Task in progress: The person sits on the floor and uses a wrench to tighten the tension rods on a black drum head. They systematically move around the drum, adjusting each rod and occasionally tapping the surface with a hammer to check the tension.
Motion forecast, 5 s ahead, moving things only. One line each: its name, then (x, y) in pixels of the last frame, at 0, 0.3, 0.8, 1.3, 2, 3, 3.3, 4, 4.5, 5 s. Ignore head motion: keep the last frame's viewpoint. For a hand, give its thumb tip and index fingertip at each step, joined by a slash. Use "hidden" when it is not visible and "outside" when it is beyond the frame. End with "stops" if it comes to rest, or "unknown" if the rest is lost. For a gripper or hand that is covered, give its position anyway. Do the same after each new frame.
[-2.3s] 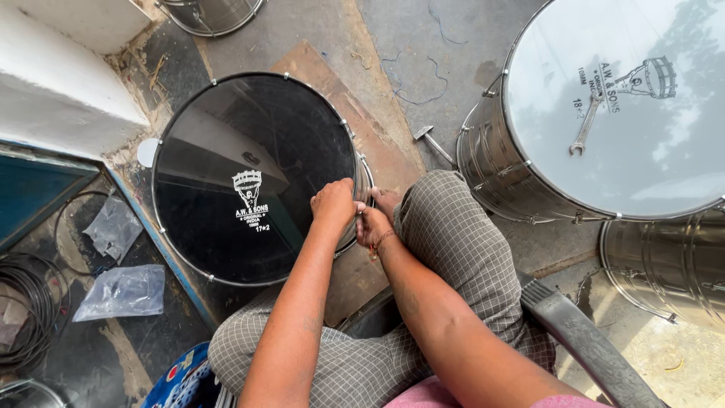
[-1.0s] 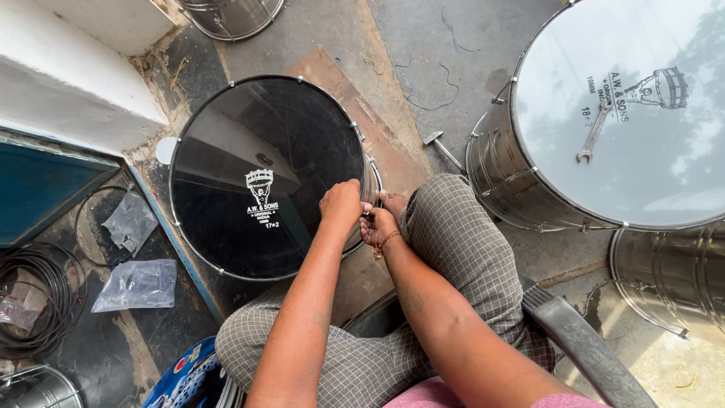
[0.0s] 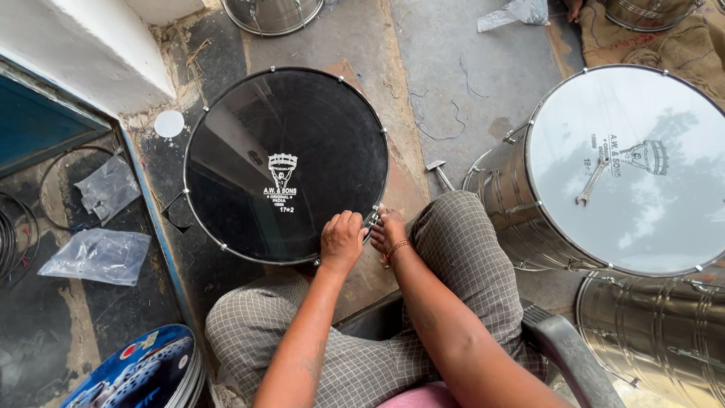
left hand: (368, 229)/(358, 224) (382, 209)/(368, 206) (380, 207)/(365, 205) (380, 206)/(370, 203) (320, 191)/(309, 194) (217, 212)/(212, 215) (215, 210)/(210, 215) (207, 144)/(203, 146) (207, 148)/(201, 148) (221, 114)/(206, 106)
right hand: (381, 207)/(376, 217) (378, 210)/(373, 218) (374, 219)/(368, 223) (380, 212)/(375, 220) (400, 190)/(399, 196) (401, 187)/(403, 191) (399, 189)/(401, 193) (400, 191)/(400, 194) (384, 188)/(393, 183) (362, 207)/(369, 185)

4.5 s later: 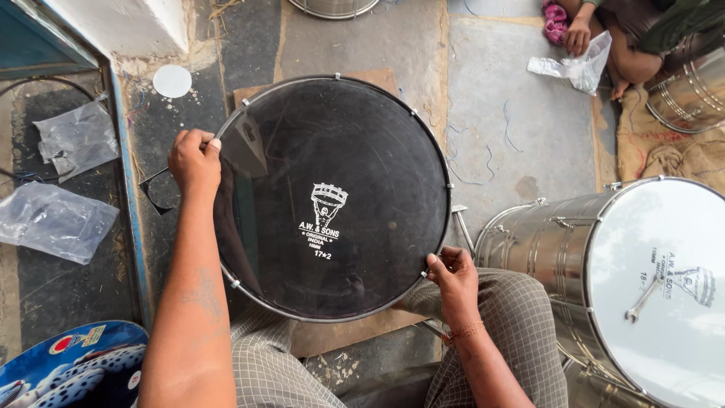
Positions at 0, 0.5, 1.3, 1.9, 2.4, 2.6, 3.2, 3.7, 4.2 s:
left hand: (218, 143)/(210, 142) (249, 108)/(234, 92) (270, 94)/(260, 92) (220, 130)/(200, 115) (210, 206)/(191, 193) (208, 213)/(195, 206) (207, 215)/(198, 219) (214, 223)/(201, 228) (221, 242)/(210, 245)
right hand: (432, 256)/(438, 250) (411, 281)/(428, 259) (387, 320)/(382, 313) (438, 260)/(430, 250) (452, 158)/(458, 158) (447, 158)/(452, 158) (449, 159)/(453, 161) (446, 161)/(453, 159) (445, 151)/(452, 152)

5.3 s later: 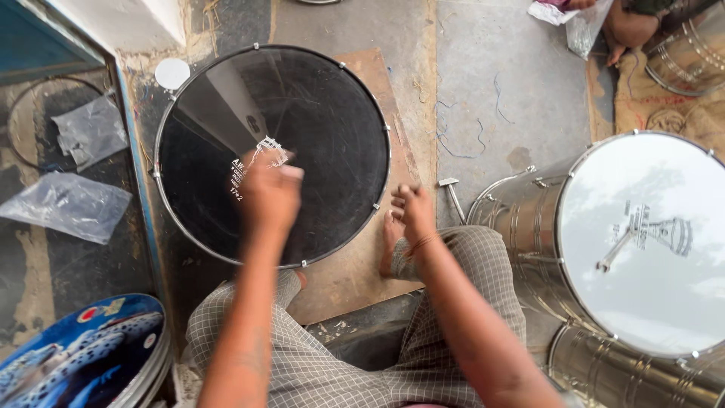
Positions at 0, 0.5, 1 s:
left hand: (294, 173)/(285, 158) (414, 177)/(398, 142) (411, 176)/(398, 142)
right hand: (401, 195)/(398, 197) (372, 210)/(370, 202) (377, 201)/(359, 200)

